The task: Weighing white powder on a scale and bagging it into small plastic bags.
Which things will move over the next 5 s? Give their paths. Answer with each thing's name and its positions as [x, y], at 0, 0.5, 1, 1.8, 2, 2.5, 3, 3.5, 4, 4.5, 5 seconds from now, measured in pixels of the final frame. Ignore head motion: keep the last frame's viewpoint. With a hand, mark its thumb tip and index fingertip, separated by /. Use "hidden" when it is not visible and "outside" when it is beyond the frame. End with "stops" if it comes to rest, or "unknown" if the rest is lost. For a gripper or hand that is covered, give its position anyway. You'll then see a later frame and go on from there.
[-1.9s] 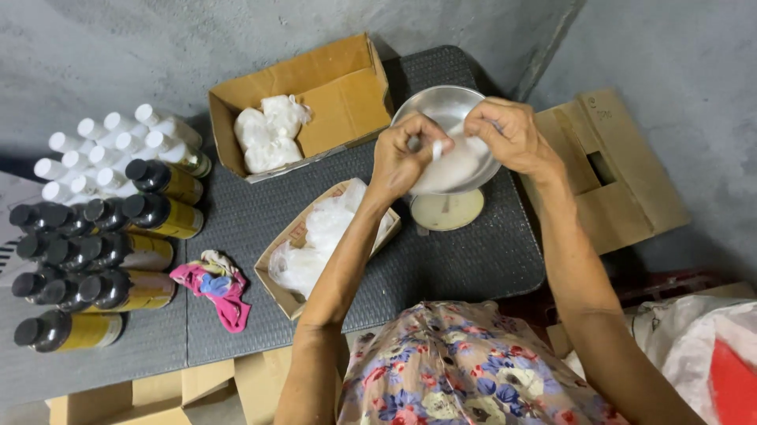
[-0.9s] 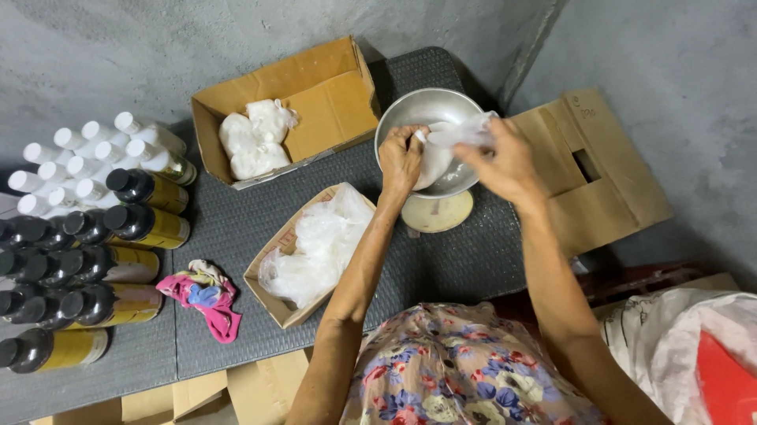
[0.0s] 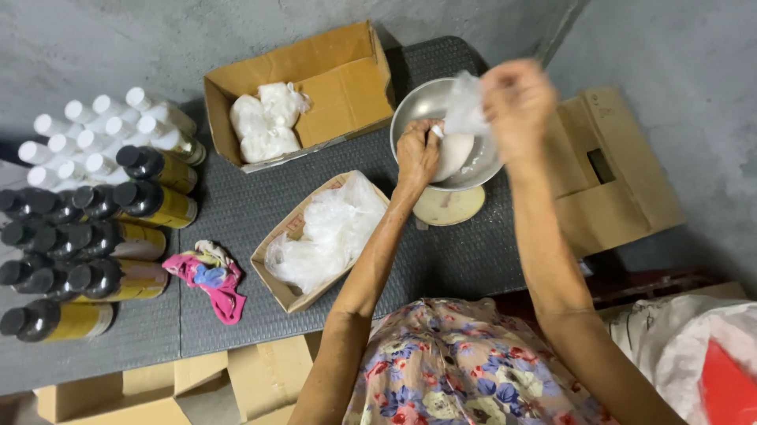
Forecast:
knotted bag of white powder: [453, 146] [442, 157] [448, 150] [447, 145] [447, 151] [441, 158] [447, 158] [455, 157] [462, 150] [444, 148] [360, 166]
left hand: [438, 126]/[439, 123] [429, 130]/[436, 123] [436, 133]/[439, 130] [440, 136]/[439, 126] [442, 138]/[439, 129] [439, 134]/[444, 132] [445, 137]/[444, 131] [448, 139]/[449, 129] [462, 160]/[452, 125] [448, 161]/[429, 120] [394, 195]/[333, 133]
right hand: [484, 82]/[489, 78] [448, 142]/[427, 123] [468, 110]/[472, 92] [448, 134]/[454, 133] [451, 133]/[455, 129] [449, 134]/[452, 129] [452, 133]/[455, 128] [459, 136]/[459, 132] [475, 157]/[475, 123] [449, 130]/[455, 119] [389, 117]/[391, 123]

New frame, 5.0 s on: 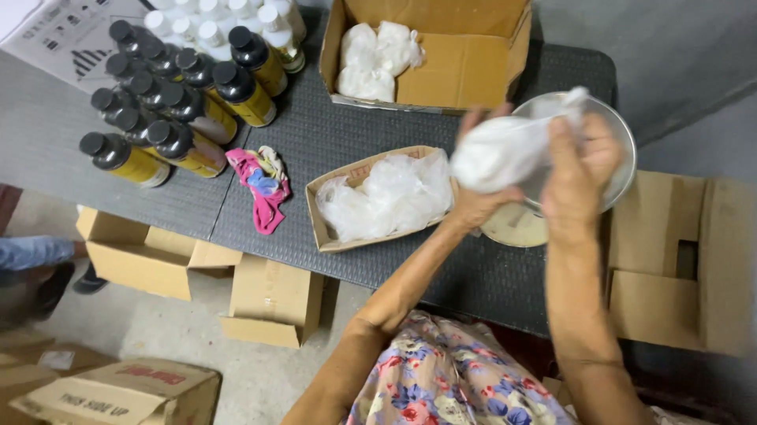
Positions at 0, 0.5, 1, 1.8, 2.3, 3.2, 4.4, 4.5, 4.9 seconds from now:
knotted bag of white powder: [499, 153] [402, 19] [416, 8] [399, 104] stops
clear plastic bag: hidden hidden hidden hidden hidden hidden [451, 216] [446, 209] [404, 186]
left hand: [520, 198]/[480, 108] [415, 104]/[410, 103] [433, 91]/[433, 94] [416, 116]/[420, 105] [362, 197]/[366, 191] [365, 235]/[370, 221] [372, 177]/[377, 181] [388, 193]/[388, 181] [368, 170]/[371, 166]
right hand: [557, 118]/[554, 125] [419, 152]/[421, 133] [444, 119]/[449, 113] [451, 91]/[450, 83] [438, 185]/[432, 182] [393, 204]/[395, 192] [452, 198]/[451, 189] [445, 201]/[442, 191] [436, 201]/[432, 199]

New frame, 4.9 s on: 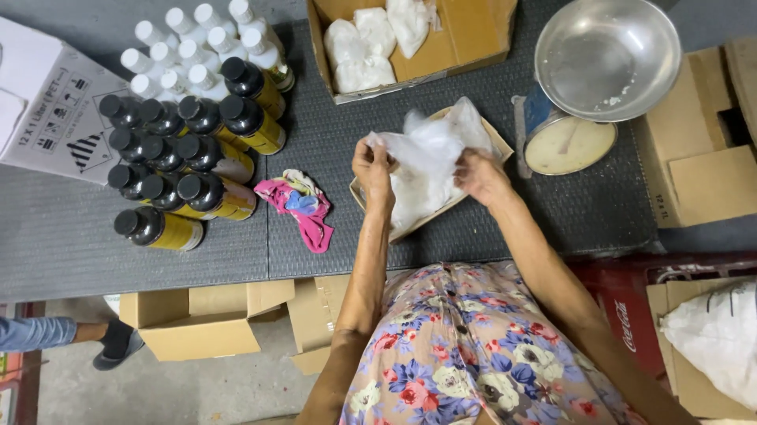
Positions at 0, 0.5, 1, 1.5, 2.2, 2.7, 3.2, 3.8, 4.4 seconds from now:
clear plastic bag: [423, 146] [420, 146] [409, 163] [415, 160] [420, 158] [440, 152] [431, 165] [441, 164] [477, 155]
left hand: [381, 143]/[382, 138] [390, 143]/[395, 142] [394, 134]/[399, 135] [389, 121]/[396, 132] [394, 140]/[392, 134] [412, 168]/[416, 164] [394, 157]/[405, 155] [401, 142]/[407, 138] [438, 130]/[434, 114]
right hand: [462, 150]/[456, 150] [434, 145]/[441, 132] [426, 147]/[430, 123] [430, 146]/[431, 143] [434, 162]/[439, 162] [468, 132]/[466, 132] [468, 141]/[463, 146] [471, 156]/[468, 159] [513, 175]/[517, 156]

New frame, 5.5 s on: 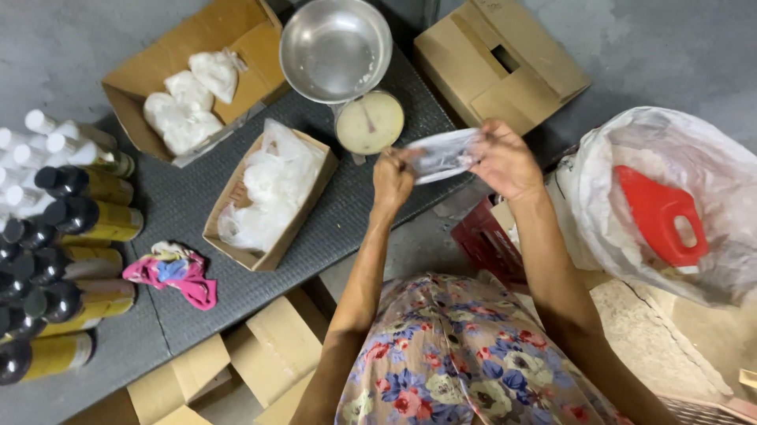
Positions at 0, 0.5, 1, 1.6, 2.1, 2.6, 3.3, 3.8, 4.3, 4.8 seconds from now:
clear plastic bag: [442, 155] [448, 149] [324, 82] [307, 79] [315, 64] stops
red plastic scoop: [662, 216] [662, 216] [662, 216] [662, 216] [662, 216] [647, 212] [644, 203] [663, 265] [637, 259] [604, 233]
left hand: [414, 174]/[426, 159] [419, 161]/[421, 143] [300, 111]/[282, 82] [288, 118]/[283, 106] [298, 55]/[283, 50] [529, 144]/[526, 119] [556, 206]/[554, 169] [566, 209]/[582, 170] [552, 208]/[564, 171] [558, 207]/[562, 162]
right hand: [483, 147]/[485, 133] [479, 162]/[474, 123] [363, 82]/[347, 46] [334, 80]/[315, 54] [384, 72]/[389, 73] [645, 222]/[666, 210] [664, 220]/[685, 212] [684, 278]/[679, 272] [647, 277]/[657, 271] [605, 247]/[616, 238]

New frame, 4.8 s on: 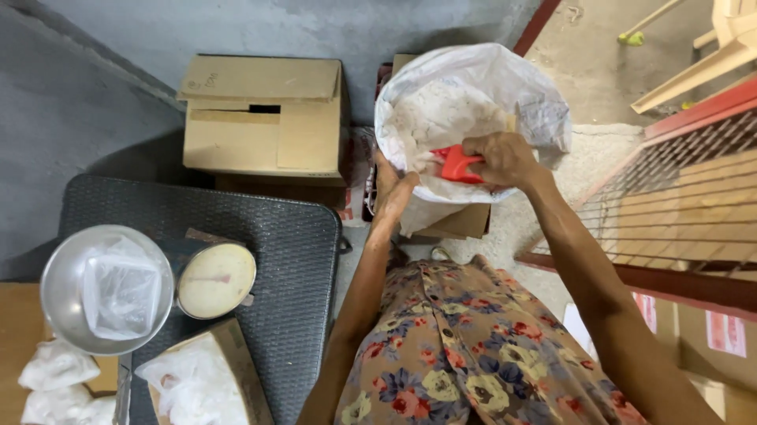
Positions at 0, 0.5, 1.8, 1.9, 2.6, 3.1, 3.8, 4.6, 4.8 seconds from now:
clear plastic bag: [121, 290] [121, 290] [121, 290] [121, 290] [121, 290] [126, 289] [125, 290] [147, 291] [147, 292]
red plastic scoop: [459, 164] [440, 153] [475, 119] [473, 109] [303, 173] [164, 266] [127, 277] [98, 307] [104, 300]
left hand: [415, 175]/[385, 140] [414, 178]/[395, 148] [402, 158]/[382, 140] [395, 158]/[383, 142] [196, 298]/[176, 290] [105, 319]/[66, 317] [79, 314]/[81, 310] [60, 323]/[72, 319] [62, 324]/[74, 319]
right hand: [471, 169]/[471, 157] [452, 161]/[459, 147] [495, 131]/[510, 123] [496, 124]/[513, 117] [315, 192]/[322, 179] [160, 283]/[159, 267] [111, 290]/[91, 280] [77, 307]/[68, 313] [91, 300]/[67, 309]

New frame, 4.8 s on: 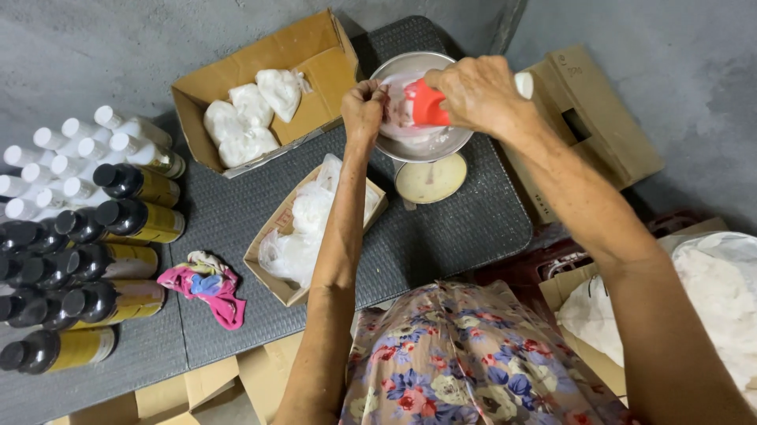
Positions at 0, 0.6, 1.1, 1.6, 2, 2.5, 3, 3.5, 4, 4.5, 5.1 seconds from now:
clear plastic bag: [409, 124] [408, 116] [411, 108] [433, 81] stops
red plastic scoop: [426, 103] [432, 94] [444, 91] [584, 117] outside outside outside outside outside outside outside
left hand: [384, 84]/[388, 89] [382, 88]/[389, 87] [385, 94]/[383, 81] [452, 81]/[427, 51] [617, 172]/[620, 150] [656, 233]/[645, 228] [715, 216]/[701, 220] [686, 232]/[685, 231] [698, 236]/[693, 230] [687, 233]/[687, 231] outside/[754, 229]
right hand: [453, 97]/[435, 84] [455, 96]/[443, 78] [466, 97]/[467, 74] [607, 142]/[622, 140] outside outside outside outside outside outside outside

